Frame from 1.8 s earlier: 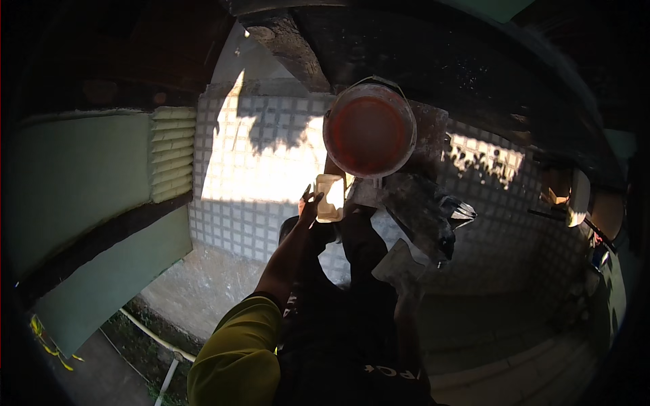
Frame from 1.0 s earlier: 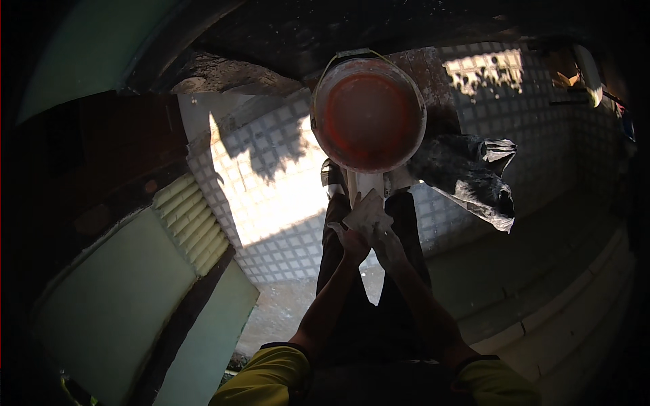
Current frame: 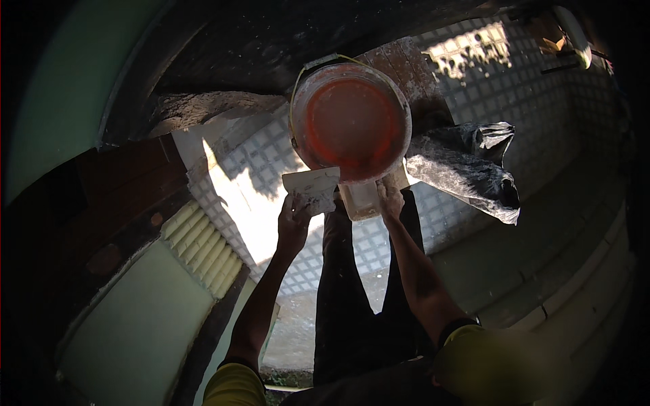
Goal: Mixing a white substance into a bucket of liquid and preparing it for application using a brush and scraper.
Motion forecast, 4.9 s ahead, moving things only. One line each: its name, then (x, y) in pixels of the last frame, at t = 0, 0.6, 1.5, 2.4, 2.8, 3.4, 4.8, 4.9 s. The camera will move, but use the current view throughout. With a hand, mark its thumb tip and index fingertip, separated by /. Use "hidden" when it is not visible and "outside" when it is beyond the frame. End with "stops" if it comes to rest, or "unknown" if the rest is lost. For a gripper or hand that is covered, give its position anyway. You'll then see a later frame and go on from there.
red plaster-coated flat scraper: (312, 189) (346, 136) (337, 128) (332, 124) (330, 126) (338, 119) (342, 125) (344, 126)
narrow metal putty knife: (384, 188) (424, 202) (354, 141) (344, 136) (341, 145) (343, 118) (349, 140) (351, 142)
left hand: (311, 208)/(300, 189) (336, 137)/(336, 129) (336, 137)/(329, 127) (329, 139)/(332, 129) (328, 138)/(329, 127) (343, 133)/(341, 123) (346, 133)/(344, 123) (344, 134)/(347, 127)
right hand: (382, 185)/(384, 187) (427, 238)/(429, 217) (360, 141)/(361, 139) (345, 147)/(347, 142) (343, 159)/(343, 150) (345, 131)/(345, 123) (356, 151)/(350, 137) (359, 158)/(353, 143)

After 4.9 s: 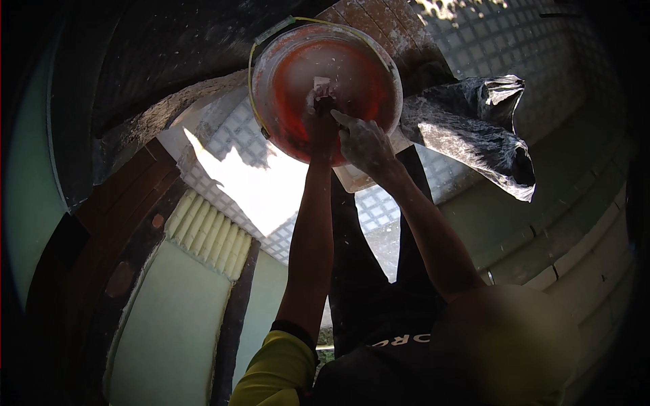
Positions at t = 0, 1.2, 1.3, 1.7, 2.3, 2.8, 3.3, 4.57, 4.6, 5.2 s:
red plaster-coated flat scraper: (323, 91) (322, 85) (317, 89) (316, 98) (318, 92) (308, 97) (303, 100) (317, 95) stops
narrow metal putty knife: (332, 112) (332, 84) (327, 91) (326, 110) (341, 98) (335, 97) (311, 95) (336, 92) (340, 85) (341, 84)
left hand: (324, 101)/(327, 91) (315, 103)/(321, 90) (318, 101)/(318, 87) (309, 103)/(312, 89) (315, 105)/(307, 93) (306, 109)/(295, 97) (305, 102)/(317, 87) (334, 111)/(332, 96) stops
right hand: (345, 129)/(335, 112) (332, 104)/(330, 94) (331, 102)/(327, 87) (329, 128)/(326, 113) (344, 121)/(341, 99) (336, 118)/(334, 102) (315, 110)/(312, 90) (339, 115)/(336, 93) (343, 108)/(341, 86) (344, 108)/(341, 86)

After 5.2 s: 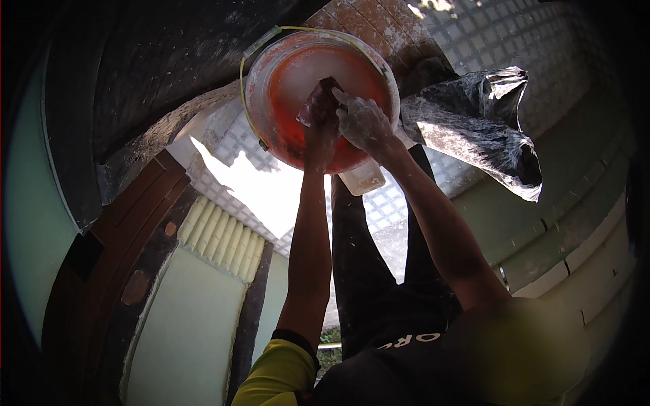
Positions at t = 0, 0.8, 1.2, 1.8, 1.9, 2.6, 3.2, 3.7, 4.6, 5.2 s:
narrow metal putty knife: (335, 91) (334, 122) (329, 99) (321, 99) (320, 111) (352, 102) (338, 109) (341, 90) (341, 124) (348, 96)
left hand: (335, 115)/(330, 98) (339, 129)/(333, 116) (343, 123)/(336, 107) (289, 95)/(309, 86) (274, 92)/(307, 83) (321, 101)/(317, 91) (325, 107)/(324, 94) (331, 114)/(324, 96) (336, 124)/(329, 105) (345, 119)/(335, 101)
right hand: (340, 115)/(336, 93) (350, 147)/(338, 125) (338, 122)/(332, 103) (329, 111)/(321, 100) (329, 124)/(318, 115) (360, 123)/(357, 102) (346, 128)/(343, 116) (344, 117)/(340, 109) (351, 133)/(349, 115) (350, 124)/(347, 104)

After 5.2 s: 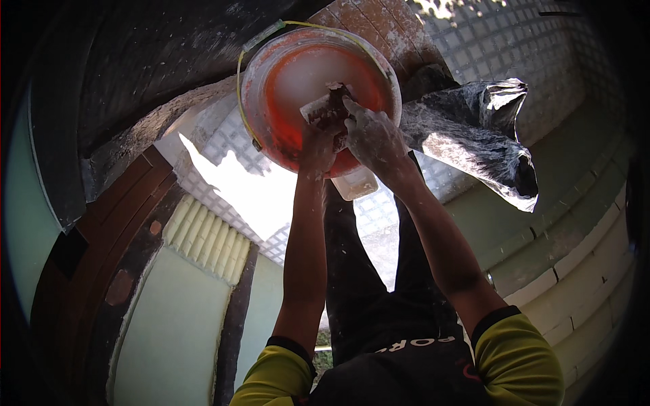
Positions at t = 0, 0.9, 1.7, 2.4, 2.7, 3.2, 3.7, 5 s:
red plaster-coated flat scraper: (325, 109) (327, 109) (331, 107) (336, 98) (321, 96) (324, 95) (324, 93) (322, 113)
narrow metal putty knife: (345, 99) (329, 115) (326, 115) (336, 123) (324, 115) (327, 115) (333, 99) (335, 102)
left hand: (340, 123)/(330, 104) (336, 126)/(332, 111) (340, 127)/(337, 113) (333, 116)/(330, 106) (324, 112)/(319, 98) (329, 112)/(323, 95) (331, 114)/(322, 95) (326, 119)/(308, 99)
right hand: (346, 128)/(344, 107) (338, 139)/(335, 119) (336, 139)/(331, 117) (349, 146)/(346, 124) (336, 138)/(331, 121) (336, 134)/(332, 117) (342, 129)/(339, 119) (338, 111)/(335, 92)

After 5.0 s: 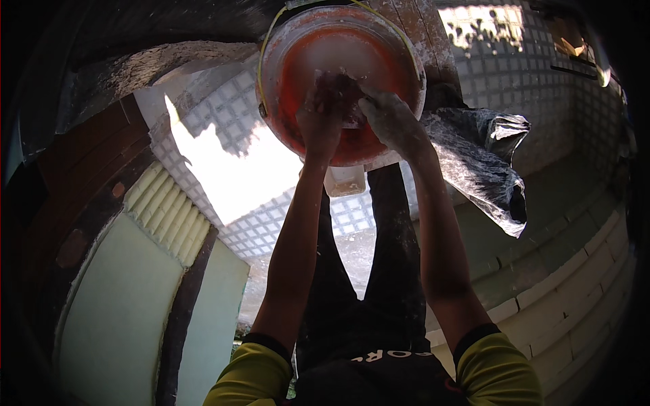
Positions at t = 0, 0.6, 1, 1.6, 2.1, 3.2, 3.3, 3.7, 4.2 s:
red plaster-coated flat scraper: (339, 98) (313, 101) (326, 89) (329, 83) (331, 109) (318, 93) (322, 90) (335, 103) (330, 107)
narrow metal putty knife: (357, 91) (346, 85) (366, 79) (397, 107) (397, 120) hidden hidden hidden hidden
left hand: (342, 105)/(329, 82) (320, 108)/(306, 85) (325, 91)/(316, 89) (341, 75)/(333, 63) (332, 86)/(317, 70) (298, 70)/(298, 73) (313, 67)/(314, 73) (315, 71)/(315, 78) (308, 70)/(308, 77)
right hand: (360, 100)/(360, 82) (339, 93)/(344, 80) (357, 110)/(368, 86) (402, 147)/(413, 117) (397, 154)/(409, 124) (346, 109)/(356, 87) (342, 71)/(358, 56) (342, 84)/(347, 81) (338, 83)/(342, 74)

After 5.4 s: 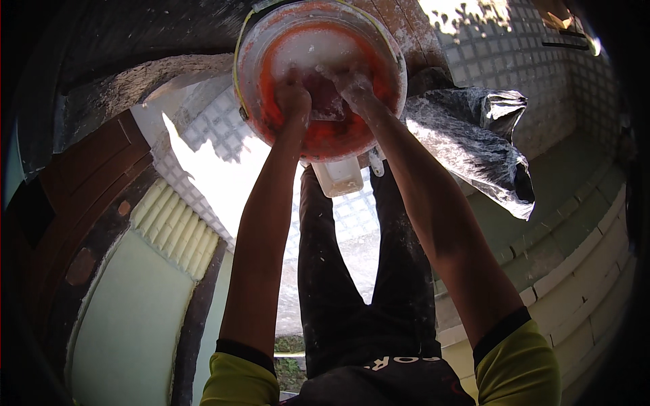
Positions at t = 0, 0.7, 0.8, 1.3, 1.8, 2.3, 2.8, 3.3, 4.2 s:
red plaster-coated flat scraper: (324, 97) (325, 87) (335, 93) (329, 96) (337, 94) (351, 86) (319, 98) (334, 87) (338, 64)
left hand: (297, 69)/(298, 78) (304, 70)/(302, 68) (310, 68)/(307, 61) (306, 63)/(309, 66) (316, 64)/(309, 77) (301, 67)/(303, 73) (295, 69)/(292, 69) (302, 58)/(307, 65) (289, 51)/(300, 45)
right hand: (320, 75)/(330, 66) (337, 74)/(342, 76) (346, 69)/(349, 72) (344, 64)/(338, 57) (344, 58)/(345, 53) (343, 65)/(339, 56) (332, 66)/(331, 63) (351, 92)/(342, 77) (358, 84)/(360, 74)

